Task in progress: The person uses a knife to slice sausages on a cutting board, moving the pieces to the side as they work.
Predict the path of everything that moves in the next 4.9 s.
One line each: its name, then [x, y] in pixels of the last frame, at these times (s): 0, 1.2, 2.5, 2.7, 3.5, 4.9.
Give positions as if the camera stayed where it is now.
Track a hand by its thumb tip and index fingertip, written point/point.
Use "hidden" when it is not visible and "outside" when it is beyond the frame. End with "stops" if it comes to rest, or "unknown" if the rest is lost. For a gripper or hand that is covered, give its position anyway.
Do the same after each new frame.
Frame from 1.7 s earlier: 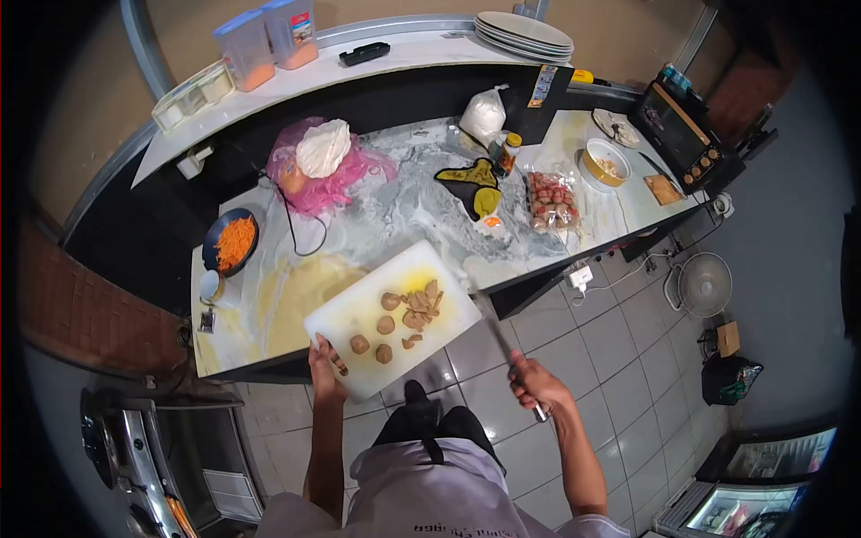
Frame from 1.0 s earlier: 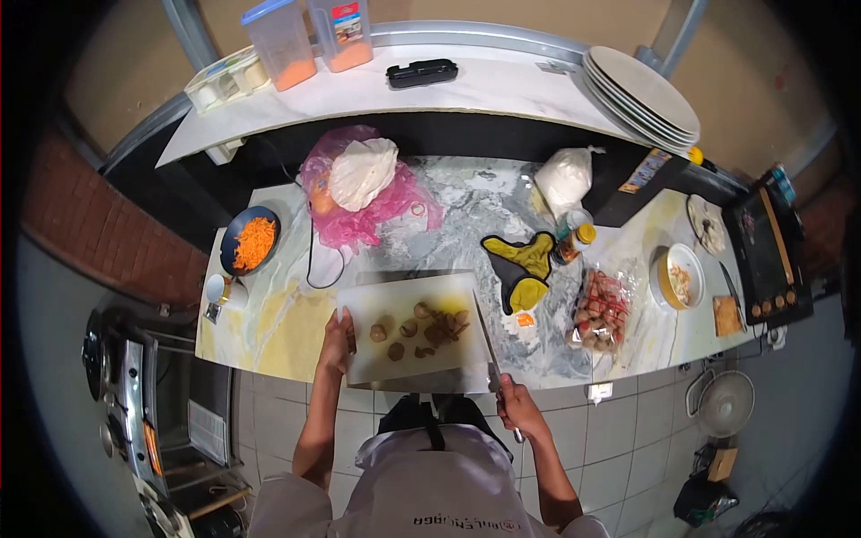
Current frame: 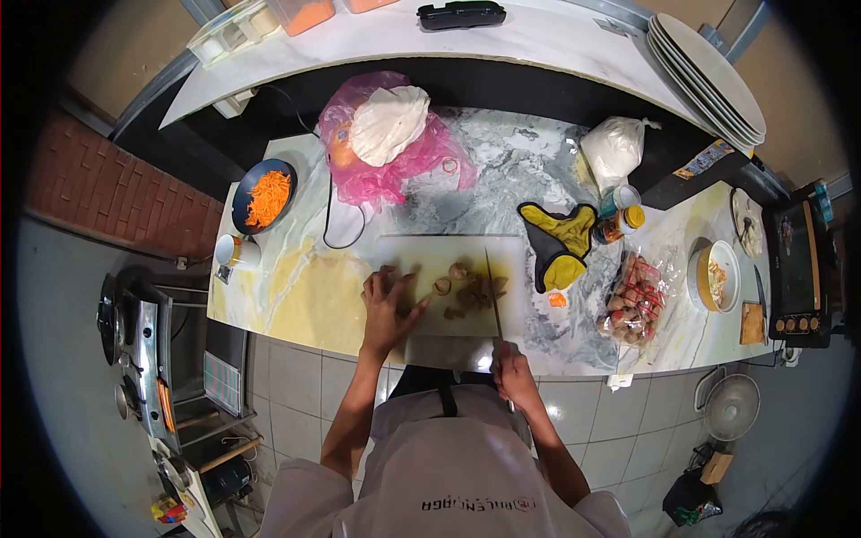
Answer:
kitchen knife: [496, 316] [465, 323] [417, 340] stops
left hand: [420, 303]/[409, 276] [441, 299]/[443, 284] [424, 303]/[435, 295] stops
right hand: [504, 343]/[498, 373] [466, 354]/[456, 380] [384, 378]/[410, 365] [385, 376]/[417, 356] [393, 377]/[421, 356] [386, 387]/[412, 352]

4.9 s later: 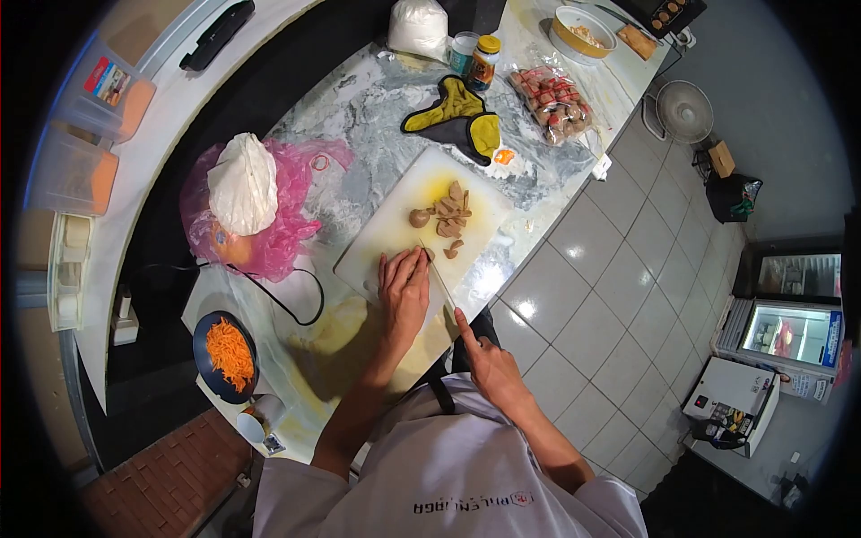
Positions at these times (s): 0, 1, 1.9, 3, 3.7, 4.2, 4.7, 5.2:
kitchen knife: [451, 300] [473, 293] [455, 287] [445, 284] [440, 285] [440, 283] [447, 275] [446, 276]
right hand: [476, 359]/[461, 310] [493, 322]/[477, 282] [481, 332]/[470, 288] [475, 342]/[460, 293] [467, 346]/[455, 299] [473, 338]/[448, 296] [474, 328]/[461, 282] [474, 331]/[462, 282]

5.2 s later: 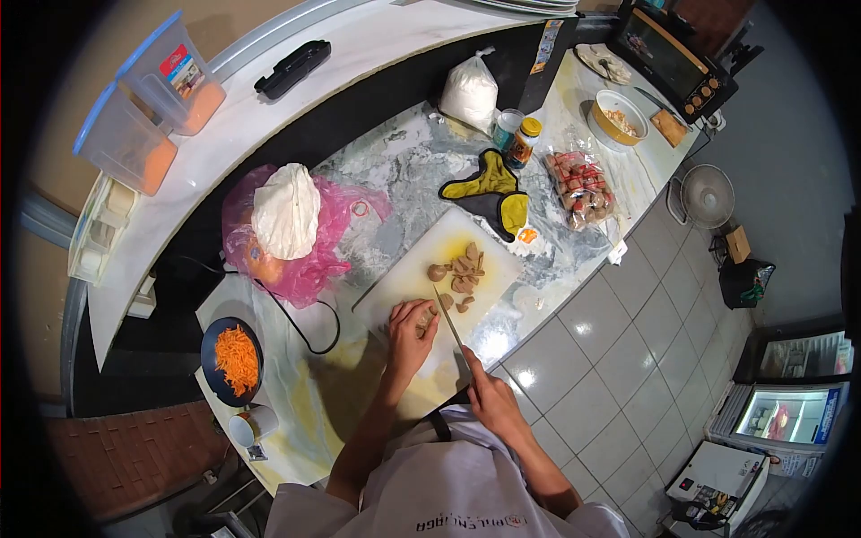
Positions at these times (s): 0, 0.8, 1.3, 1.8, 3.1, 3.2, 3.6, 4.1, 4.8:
right hand: [472, 390]/[469, 345] [474, 393]/[469, 348] [475, 394]/[468, 349] [480, 392]/[467, 349] [477, 386]/[464, 348] [479, 382]/[460, 346] [486, 383]/[477, 346] [484, 377]/[474, 343] [480, 382]/[468, 341]

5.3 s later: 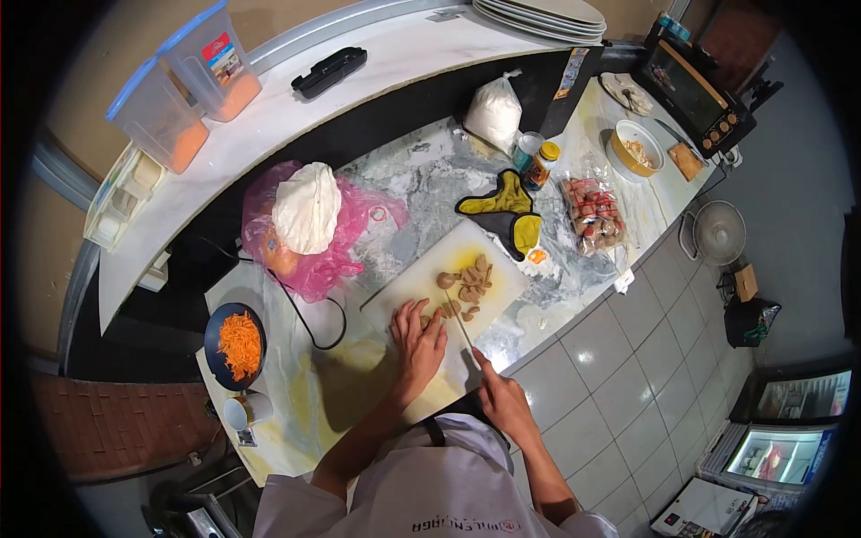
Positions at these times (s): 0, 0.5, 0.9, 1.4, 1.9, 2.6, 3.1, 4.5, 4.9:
kitchen knife: [467, 339] [477, 340] [470, 347] [474, 347] [476, 349] [484, 348] [489, 352] [484, 337] [450, 343]
round brown sausage ball: [445, 280] [445, 280] [445, 280] [445, 280] [445, 280] [445, 280] [445, 280] [438, 285] [415, 319]
round brown sausage ball: hidden hidden [426, 327] [432, 299] [435, 318] [430, 251] [464, 240] stops
round brown sausage ball: hidden hidden [421, 347] hidden hidden hidden hidden [443, 263] [443, 263]
left hand: [443, 330]/[439, 312] [445, 326]/[436, 305] [435, 340]/[422, 316] [436, 309]/[429, 289] [444, 324]/[435, 307] [435, 249]/[431, 242] [470, 239]/[467, 234] [444, 292]/[432, 274] [420, 325]/[415, 308]
right hand: [484, 388]/[479, 349] [490, 391]/[489, 350] [482, 391]/[480, 355] [485, 391]/[486, 356] [485, 394]/[487, 358] [491, 393]/[495, 355] [493, 396]/[498, 358] [492, 382]/[494, 342] [473, 387]/[462, 343]

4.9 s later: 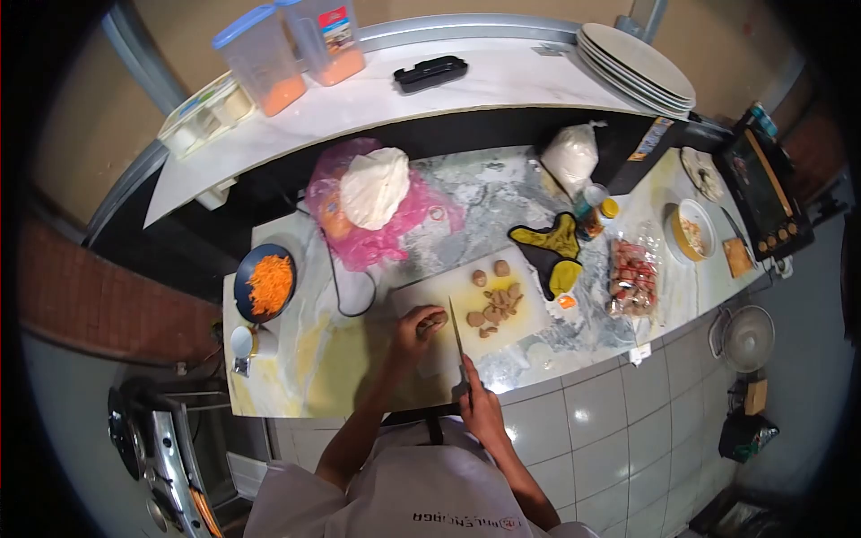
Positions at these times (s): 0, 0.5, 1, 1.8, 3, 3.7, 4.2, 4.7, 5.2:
kitchen knife: [460, 351] [467, 346] [460, 358] [454, 350] [450, 344] [449, 337] [454, 332] [475, 353] [467, 375]
round brown sausage ball: [437, 319] [447, 321] [451, 322] [454, 330] [452, 324] [452, 321] [460, 327] stops
brown sausage ball half: hidden hidden hidden hidden hidden hidden [447, 329] [434, 323] [456, 306]
left hand: [439, 325]/[441, 309] [445, 330]/[449, 315] [451, 327]/[453, 315] [449, 333]/[453, 323] [447, 331]/[450, 321] [444, 329]/[448, 319] [448, 334]/[451, 320] [437, 329]/[442, 312] [460, 317]/[462, 302]
right hand: [465, 397]/[470, 355] [475, 399]/[477, 354] [448, 406]/[468, 367] [441, 403]/[460, 360] [436, 392]/[452, 356] [436, 388]/[452, 350] [445, 382]/[461, 342] [465, 398]/[483, 358] [457, 412]/[477, 375]

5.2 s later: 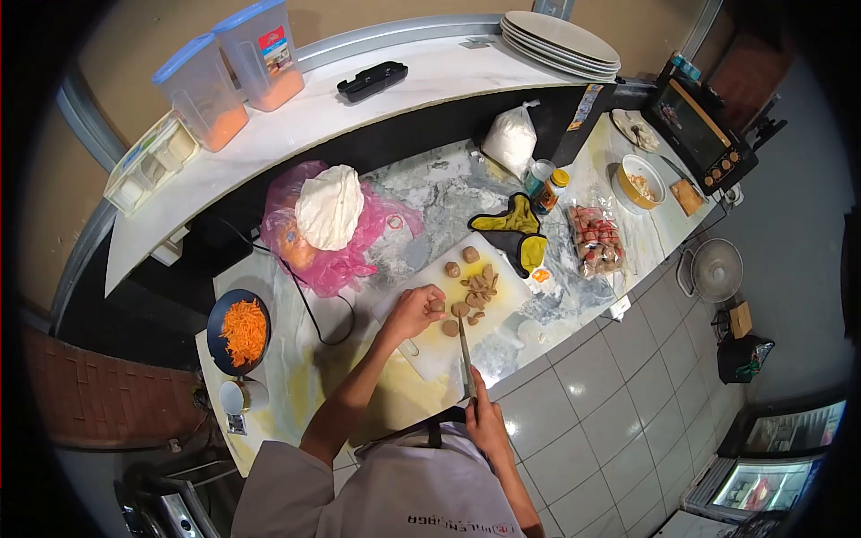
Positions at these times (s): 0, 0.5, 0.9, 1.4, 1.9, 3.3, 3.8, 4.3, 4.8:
kitchen knife: [468, 369] [479, 369] [480, 367] [471, 366] [466, 363] [455, 347] [453, 344] [459, 339] [451, 343]
brown sausage ball half: [437, 305] [440, 314] [437, 314] [441, 285] stops
left hand: [444, 316]/[442, 301] [451, 337]/[449, 318] [444, 331]/[437, 311] [441, 283]/[440, 282] [445, 322]/[445, 308] [440, 336]/[445, 324] [442, 340]/[447, 326] [447, 335]/[450, 318] [442, 333]/[441, 319]
right hand: [469, 408]/[478, 366] [482, 412]/[490, 373] [482, 414]/[491, 371] [476, 409]/[482, 368] [472, 402]/[478, 363] [463, 398]/[466, 353] stops

